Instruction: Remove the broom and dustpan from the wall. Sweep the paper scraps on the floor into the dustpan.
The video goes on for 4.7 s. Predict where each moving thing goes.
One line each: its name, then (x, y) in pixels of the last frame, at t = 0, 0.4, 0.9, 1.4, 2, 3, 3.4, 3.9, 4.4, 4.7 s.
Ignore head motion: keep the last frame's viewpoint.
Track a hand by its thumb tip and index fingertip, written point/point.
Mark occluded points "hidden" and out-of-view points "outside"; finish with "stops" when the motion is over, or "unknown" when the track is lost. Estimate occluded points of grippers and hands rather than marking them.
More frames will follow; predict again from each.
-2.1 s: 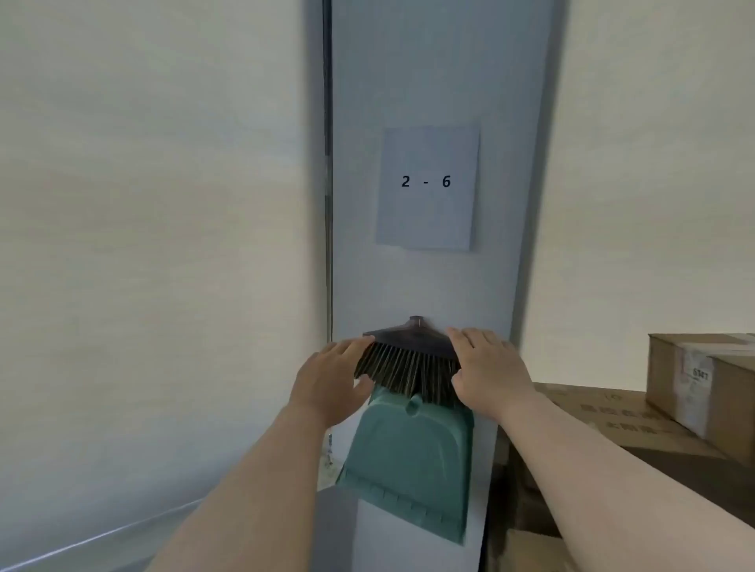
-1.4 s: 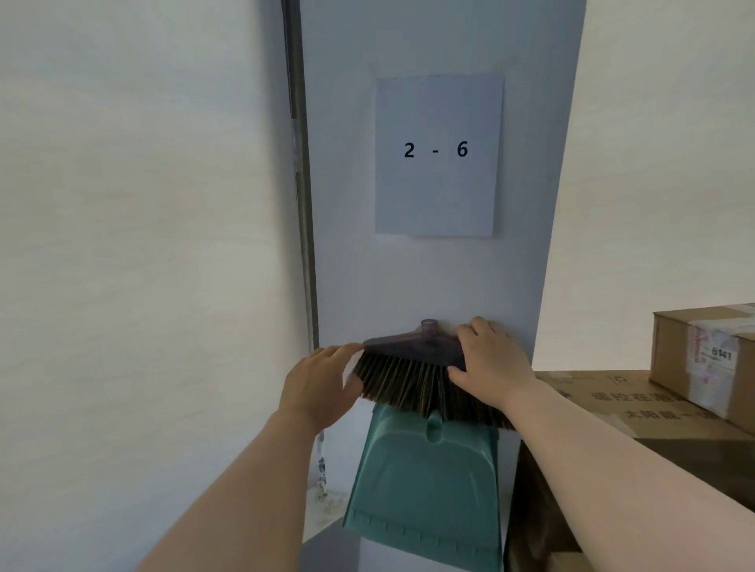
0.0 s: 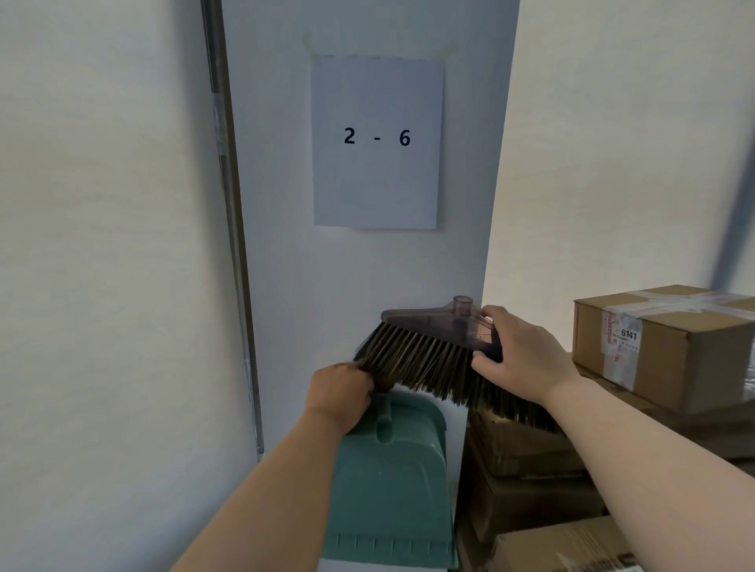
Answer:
brown broom head with dark bristles: (454, 354) (452, 353) (462, 346) (451, 372) (415, 448) hidden hidden hidden hidden hidden
green dustpan with grey rim: (387, 481) (393, 485) (377, 494) (362, 522) outside hidden hidden hidden hidden hidden
left hand: (364, 384)/(367, 382) (362, 387)/(365, 383) (361, 395)/(366, 401) (341, 445)/(343, 452) outside unknown
right hand: (471, 351)/(479, 312) (472, 345)/(479, 300) (485, 343)/(493, 296) (472, 368)/(475, 320) (440, 436)/(438, 379) outside unknown

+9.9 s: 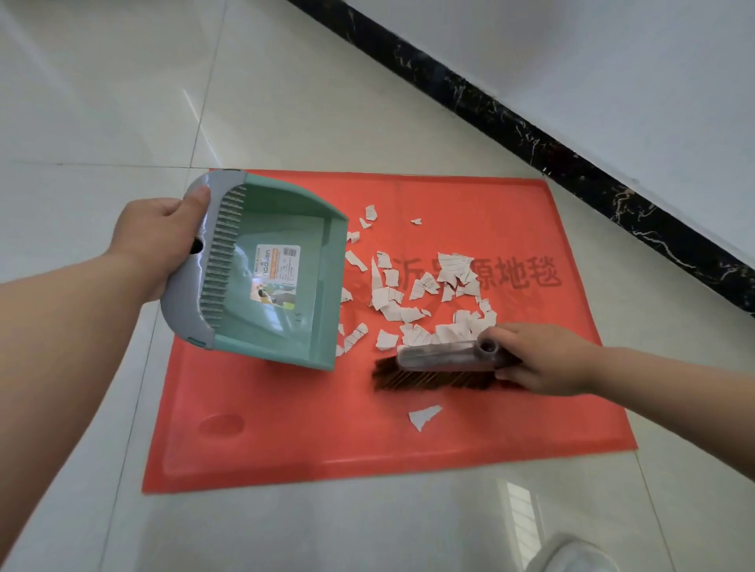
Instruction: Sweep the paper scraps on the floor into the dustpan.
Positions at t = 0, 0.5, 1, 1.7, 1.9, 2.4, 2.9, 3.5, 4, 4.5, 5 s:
brown broom head with dark bristles: (466, 362) (493, 356) (499, 363) (503, 308) (488, 303) (469, 299) (452, 236) (415, 219) (388, 216) (342, 185) (331, 206)
green dustpan with grey rim: (260, 269) (249, 267) (243, 270) (234, 264) (239, 261) (216, 259) (172, 272) (165, 281) (105, 293) (88, 298) (74, 294)
white paper scraps: (419, 304) (417, 303) (421, 303) (415, 302) (404, 308) (392, 303) (387, 304) (386, 300) (382, 302) (376, 303) (366, 304)
left hand: (204, 182)/(199, 232) (191, 184)/(189, 231) (186, 181)/(180, 234) (171, 178)/(170, 236) (179, 181)/(176, 235) (145, 175)/(153, 231) (77, 186)/(103, 246) (82, 196)/(99, 248) (3, 194)/(33, 254) outside/(2, 269) outside
right hand: (501, 375)/(486, 351) (535, 370)/(518, 347) (534, 371)/(516, 351) (501, 322)/(518, 305) (489, 315)/(513, 302) (470, 311)/(492, 299) (458, 256)/(469, 235) (427, 235)/(432, 217) (404, 231)/(400, 212) (360, 199)/(354, 178) (358, 213)/(337, 193)

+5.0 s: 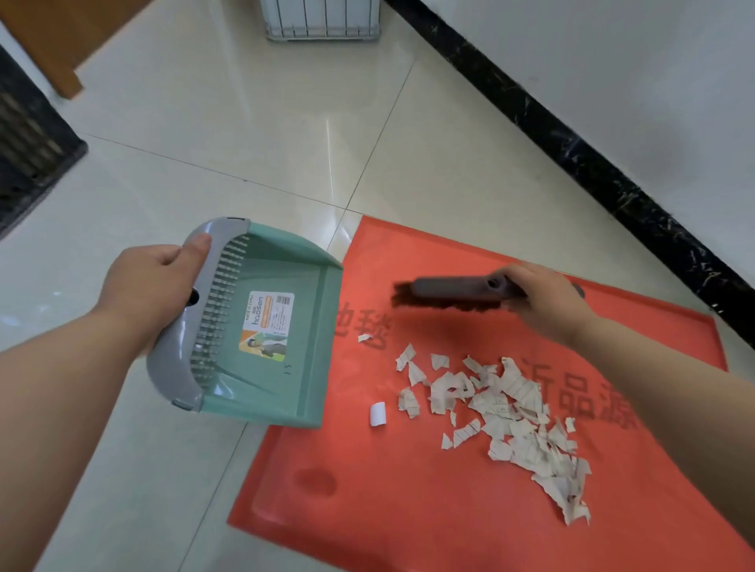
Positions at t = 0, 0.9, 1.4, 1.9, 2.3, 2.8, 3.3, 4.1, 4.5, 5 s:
brown broom head with dark bristles: (484, 292) (464, 349) (450, 446) (467, 481) (466, 492) (681, 523) (596, 502) (580, 460) (539, 434) (556, 435)
green dustpan with grey rim: (254, 324) (266, 328) (262, 321) (337, 319) (366, 318) (373, 351) (375, 373) (380, 379) stops
white paper scraps: (505, 415) (514, 429) (540, 416) (541, 444) (545, 446) (546, 443) (523, 430) (502, 426) (492, 419) (462, 413)
left hand: (203, 229)/(186, 285) (233, 227)/(215, 278) (234, 224)/(213, 278) (320, 223)/(296, 269) (367, 222)/(334, 262) (368, 260)/(352, 295) (357, 289)/(340, 330) (360, 295)/(351, 330) (358, 299)/(352, 334) (354, 299)/(345, 335)
right hand: (510, 308)/(496, 282) (489, 346)/(466, 331) (461, 464)/(476, 439) (458, 500)/(484, 501) (453, 513)/(483, 520) (663, 521)/(705, 549) (584, 510)/(618, 529) (573, 466)/(604, 479) (521, 440)/(547, 445) (539, 444)/(565, 449)

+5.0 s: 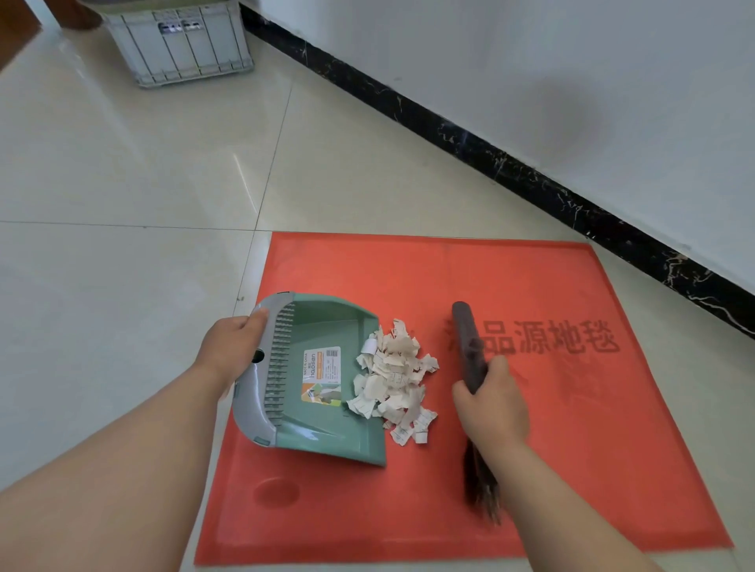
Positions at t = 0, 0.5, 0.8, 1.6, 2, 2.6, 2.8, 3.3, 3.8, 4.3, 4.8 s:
brown broom head with dark bristles: (474, 372) (433, 373) (460, 388) (416, 389) (444, 392) (429, 394) (394, 389) (427, 395) (445, 399) (430, 412) (398, 413)
green dustpan with grey rim: (314, 377) (311, 377) (311, 379) (309, 379) (306, 383) (302, 389) stops
white paper scraps: (394, 380) (356, 383) (356, 385) (353, 388) (350, 390) (346, 396) (340, 395) stops
left hand: (266, 305)/(269, 342) (262, 308)/(261, 348) (263, 307)/(262, 348) (263, 308)/(263, 350) (258, 312)/(259, 354) (251, 318)/(252, 359) (250, 318)/(252, 358) (249, 319)/(249, 360) (246, 320)/(245, 362) (248, 320)/(248, 360) (249, 321)/(252, 360)
right hand: (463, 384)/(484, 381) (426, 385)/(450, 386) (451, 400)/(470, 400) (405, 398)/(426, 396) (434, 401)/(453, 400) (418, 403)/(438, 402) (384, 401)/(404, 399) (421, 406)/(441, 407) (437, 411)/(458, 414) (421, 424)/(441, 426) (386, 421)/(408, 421)

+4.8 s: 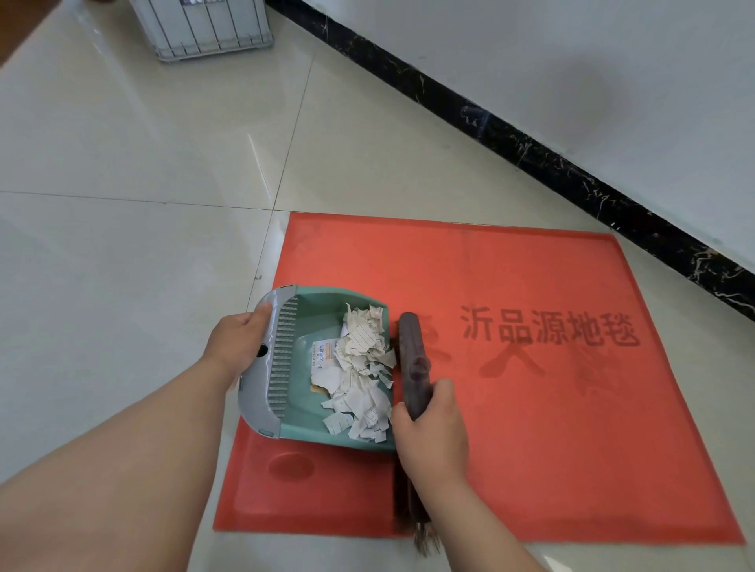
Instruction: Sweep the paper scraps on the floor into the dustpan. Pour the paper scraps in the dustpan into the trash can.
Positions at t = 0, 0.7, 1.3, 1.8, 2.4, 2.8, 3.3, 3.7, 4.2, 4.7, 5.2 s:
brown broom head with dark bristles: (415, 395) (437, 380) (511, 343) (601, 267) hidden hidden hidden hidden hidden hidden hidden
green dustpan with grey rim: (319, 367) (326, 360) (339, 309) (357, 231) hidden hidden hidden hidden hidden hidden hidden
white paper scraps: (356, 374) (361, 365) (370, 303) (397, 222) hidden hidden hidden hidden hidden hidden hidden
left hand: (270, 298)/(270, 338) (275, 298)/(283, 328) (263, 263)/(281, 283) (250, 168)/(284, 201) unknown
right hand: (403, 403)/(425, 403) (436, 391)/(462, 396) (520, 312)/(525, 299) (615, 230)/(620, 215) unknown

